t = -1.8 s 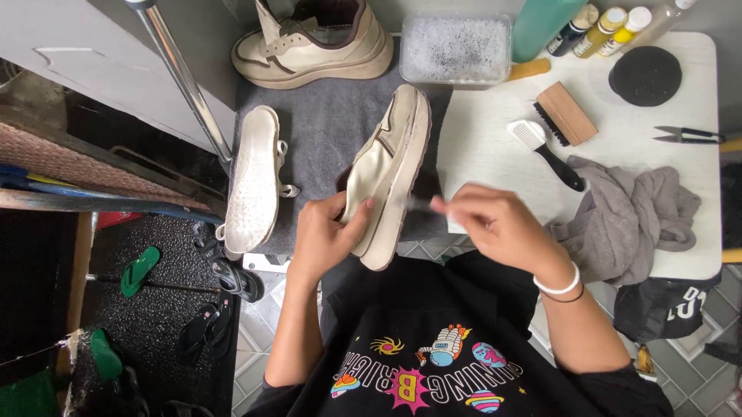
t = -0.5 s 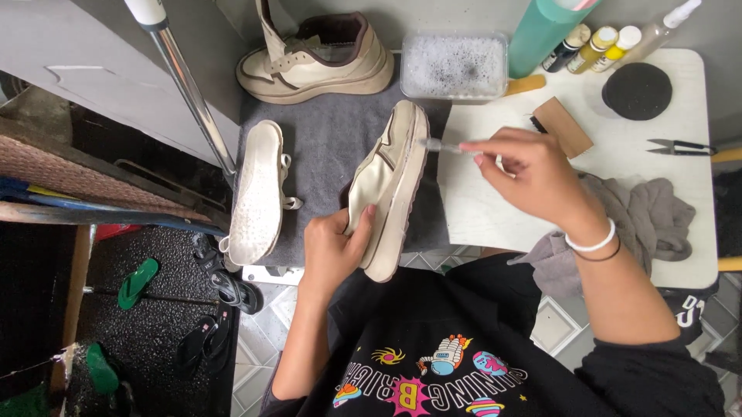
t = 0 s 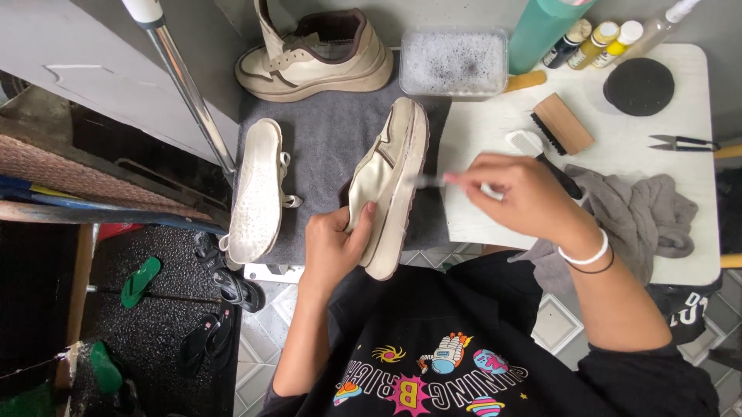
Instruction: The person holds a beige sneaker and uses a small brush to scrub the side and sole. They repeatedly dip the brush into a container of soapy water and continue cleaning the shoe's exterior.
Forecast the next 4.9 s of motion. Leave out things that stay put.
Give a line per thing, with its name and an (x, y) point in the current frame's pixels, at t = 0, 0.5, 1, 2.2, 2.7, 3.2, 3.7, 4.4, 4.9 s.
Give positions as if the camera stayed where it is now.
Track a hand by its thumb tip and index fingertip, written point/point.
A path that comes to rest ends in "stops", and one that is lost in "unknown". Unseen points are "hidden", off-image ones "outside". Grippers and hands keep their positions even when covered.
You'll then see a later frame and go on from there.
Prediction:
small toothbrush: (441, 181) (448, 151) (454, 128) (454, 103) (453, 104) (451, 127) (447, 160) (433, 208) (424, 245)
right hand: (468, 186)/(452, 185) (476, 156)/(459, 157) (478, 132)/(463, 131) (474, 114)/(462, 106) (471, 116)/(461, 108) (471, 137)/(460, 135) (472, 167)/(460, 168) (450, 216)/(443, 218) (437, 252)/(430, 255)

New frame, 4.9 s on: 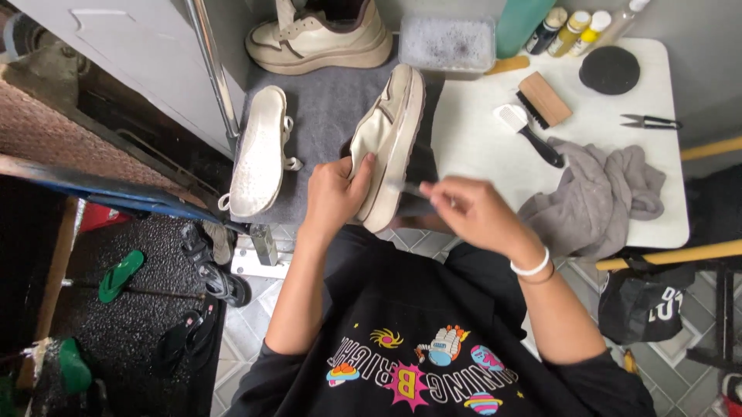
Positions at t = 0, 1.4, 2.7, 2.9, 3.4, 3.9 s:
small toothbrush: (419, 190) (431, 149) (426, 177) (426, 171) (431, 172) (434, 150)
right hand: (430, 196)/(424, 200) (448, 160)/(441, 164) (438, 186)/(434, 187) (441, 179)/(435, 180) (446, 182)/(441, 188) (451, 160)/(443, 159)

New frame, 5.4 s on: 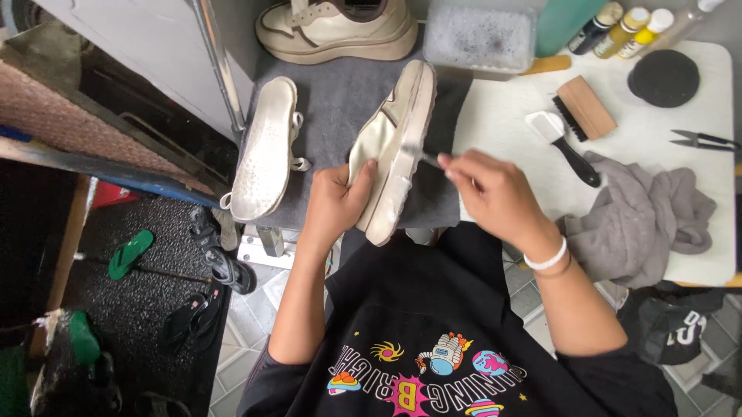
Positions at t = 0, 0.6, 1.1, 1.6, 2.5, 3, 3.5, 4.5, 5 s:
beige sneaker: (393, 148) (405, 151) (406, 153) stops
small toothbrush: (434, 159) (438, 185) (433, 197) (443, 172) (478, 93) (482, 94) (487, 96) (474, 100) (468, 98)
left hand: (367, 166)/(349, 205) (378, 167)/(357, 209) (379, 167)/(357, 209) (379, 167)/(359, 209) (391, 169)/(354, 203) (390, 169)/(352, 203) (389, 169)/(351, 202) (385, 168)/(364, 210) (387, 168)/(366, 210)
right hand: (449, 170)/(442, 175) (460, 195)/(450, 197) (452, 198)/(444, 204) (463, 176)/(456, 183) (496, 101)/(496, 112) (499, 102)/(499, 115) (501, 102)/(504, 112) (495, 119)/(489, 123) (482, 119)/(472, 122)

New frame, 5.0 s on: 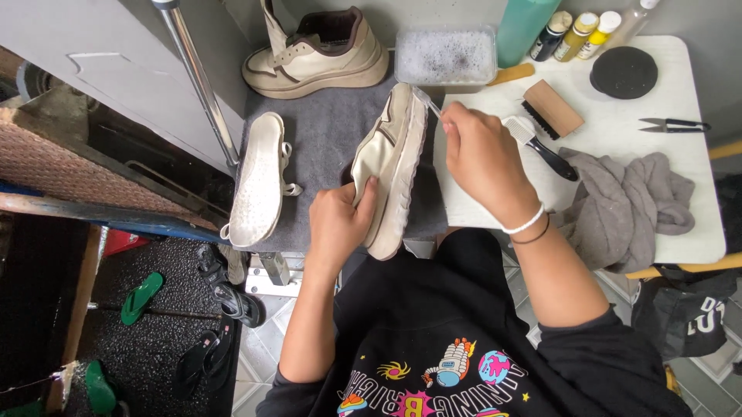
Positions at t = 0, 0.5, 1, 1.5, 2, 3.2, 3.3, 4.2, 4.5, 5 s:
small toothbrush: (436, 110) (435, 106) (433, 106) (434, 117) (437, 131) (440, 170) (439, 176) (462, 141) (443, 130) (428, 179)
left hand: (370, 182)/(354, 223) (375, 181)/(360, 224) (372, 182)/(361, 224) (376, 181)/(361, 223) (381, 182)/(367, 223) (386, 182)/(371, 225) (384, 182)/(371, 224) (374, 180)/(363, 222) stops
right hand: (451, 127)/(444, 131) (450, 123)/(441, 124) (446, 118)/(438, 122) (444, 134)/(436, 138) (448, 155)/(442, 151) (449, 197)/(445, 182) (448, 205)/(442, 189) (474, 157)/(469, 155) (458, 142)/(452, 148) (443, 193)/(437, 200)

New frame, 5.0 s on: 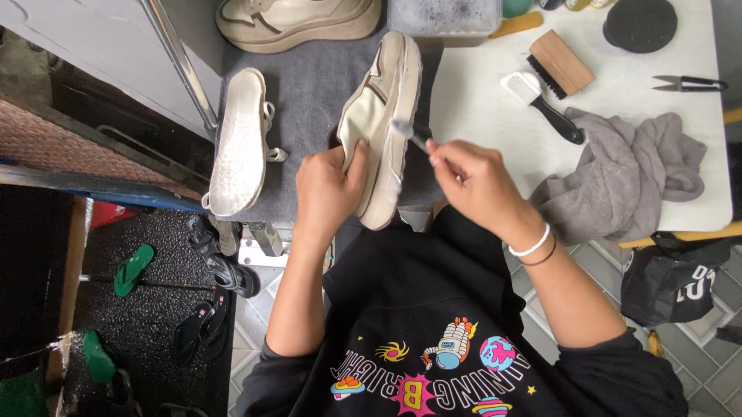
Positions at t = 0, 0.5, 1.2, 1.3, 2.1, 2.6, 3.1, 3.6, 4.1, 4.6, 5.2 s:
beige sneaker: (380, 127) (376, 126) (369, 129) (369, 130) (373, 129) (367, 129) (364, 129) (370, 129) (369, 127) (362, 131) (355, 131)
small toothbrush: (421, 141) (411, 191) (437, 86) (434, 74) (436, 57) (438, 85) (418, 44) (428, 56) (408, 148) (441, 49) (418, 64)
left hand: (357, 143)/(347, 188) (353, 144)/(341, 188) (347, 144)/(336, 189) (354, 145)/(323, 186) (357, 146)/(326, 185) (343, 145)/(336, 191) (348, 147)/(320, 189) (355, 147)/(325, 189) (347, 144)/(336, 191) (337, 145)/(332, 191) (335, 148)/(329, 190)
right hand: (437, 157)/(430, 164) (427, 202)/(423, 210) (451, 105)/(446, 100) (447, 85)/(444, 90) (446, 68)/(455, 85) (449, 97)/(444, 96) (425, 48)/(425, 58) (439, 66)/(446, 78) (427, 158)/(428, 167) (448, 63)/(447, 59) (423, 81)/(420, 82)

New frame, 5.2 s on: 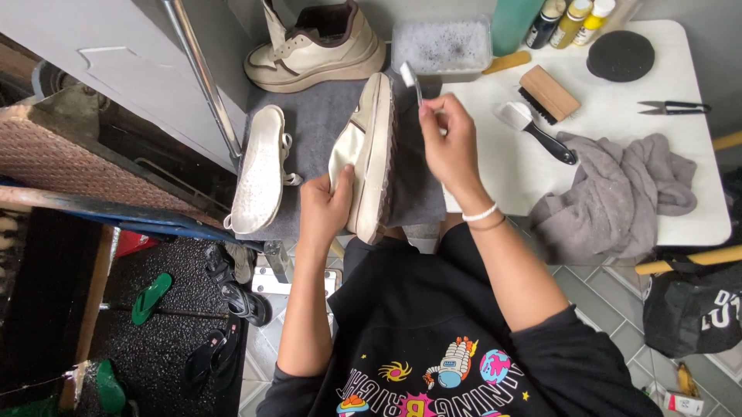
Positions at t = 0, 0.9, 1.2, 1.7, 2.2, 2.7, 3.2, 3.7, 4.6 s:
small toothbrush: (419, 96) (417, 100) (403, 91) (408, 124) (407, 195) (430, 125) (412, 166) (414, 175) (404, 197)
right hand: (424, 110)/(421, 112) (422, 114)/(414, 113) (411, 108)/(407, 105) (420, 133)/(419, 137) (423, 206)/(422, 215) (440, 138)/(437, 138) (416, 184)/(409, 180) (416, 197)/(409, 191) (406, 215)/(401, 212)

